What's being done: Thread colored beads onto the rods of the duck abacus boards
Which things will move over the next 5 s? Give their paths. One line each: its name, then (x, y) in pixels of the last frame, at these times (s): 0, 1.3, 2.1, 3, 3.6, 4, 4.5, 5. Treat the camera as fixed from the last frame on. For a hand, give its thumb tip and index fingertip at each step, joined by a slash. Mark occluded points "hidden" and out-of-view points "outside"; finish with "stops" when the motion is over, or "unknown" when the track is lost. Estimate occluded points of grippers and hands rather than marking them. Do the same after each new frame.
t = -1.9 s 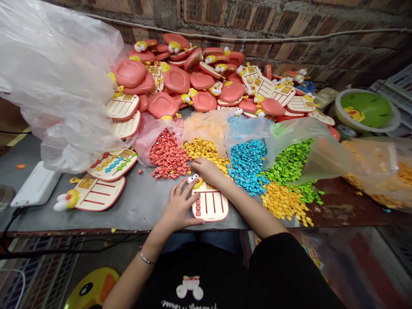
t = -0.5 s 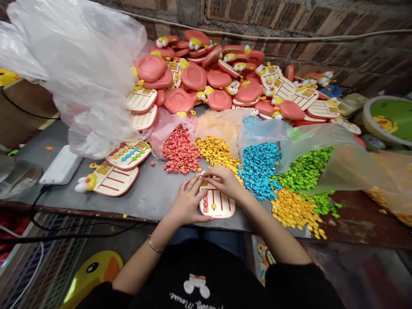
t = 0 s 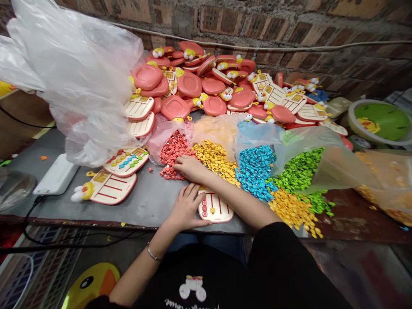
right hand: (178, 169)/(175, 169) (215, 194)/(212, 187) (202, 171)/(199, 172) (227, 187)/(225, 190) (215, 198)/(212, 199) (209, 177)/(209, 178) (209, 169)/(208, 172) (226, 184)/(222, 185)

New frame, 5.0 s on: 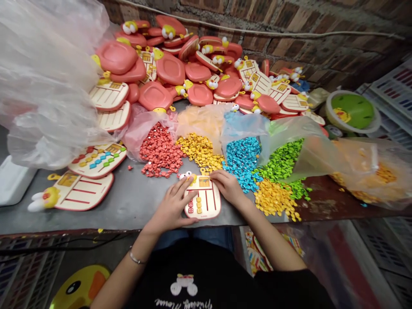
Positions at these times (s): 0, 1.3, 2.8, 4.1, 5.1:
left hand: (196, 217)/(198, 193) (195, 216)/(201, 192) (206, 215)/(205, 186) (207, 216)/(206, 193) (206, 215)/(206, 191)
right hand: (213, 178)/(209, 180) (232, 177)/(227, 177) (213, 187)/(208, 188) (213, 181)/(210, 183) (210, 190)/(207, 186)

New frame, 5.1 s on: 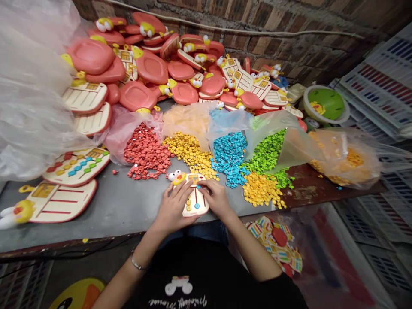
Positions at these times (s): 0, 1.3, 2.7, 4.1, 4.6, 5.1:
left hand: (196, 212)/(195, 189) (198, 213)/(197, 198) (197, 212)/(198, 193) (197, 212)/(195, 191) stops
right hand: (199, 187)/(195, 184) (202, 180)/(199, 181) (227, 183)/(219, 181) (203, 187)/(201, 188) (245, 167)/(242, 164) (253, 159)/(251, 158)

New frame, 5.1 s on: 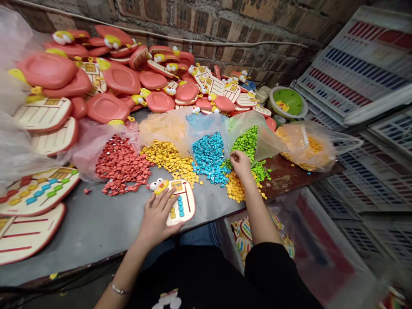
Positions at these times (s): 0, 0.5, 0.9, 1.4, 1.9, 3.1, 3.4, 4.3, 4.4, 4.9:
right hand: (232, 158)/(230, 157) (184, 184)/(182, 186) (174, 182)/(169, 183) (165, 176)/(163, 178) (187, 178)/(184, 177) (225, 182)/(221, 180) (239, 166)/(237, 164) (187, 190)/(184, 191) (188, 193)/(184, 195) (184, 189)/(184, 190)

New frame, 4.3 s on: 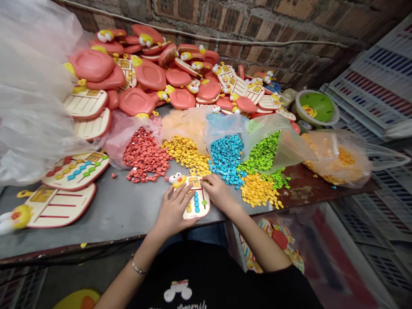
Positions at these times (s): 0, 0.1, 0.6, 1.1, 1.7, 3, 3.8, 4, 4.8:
right hand: (203, 187)/(199, 188) (205, 190)/(200, 192) (201, 186)/(200, 187) (208, 178)/(203, 179) (201, 186)/(201, 189) (207, 188)/(203, 186) (205, 182)/(202, 184) (202, 179)/(200, 183) (202, 180)/(201, 178)

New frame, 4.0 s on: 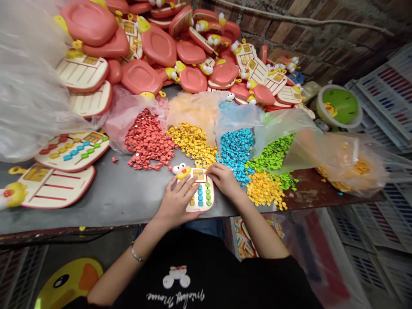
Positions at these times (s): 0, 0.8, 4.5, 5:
left hand: (201, 208)/(201, 186) (202, 208)/(201, 185) (159, 193)/(162, 185) (155, 193)/(158, 185)

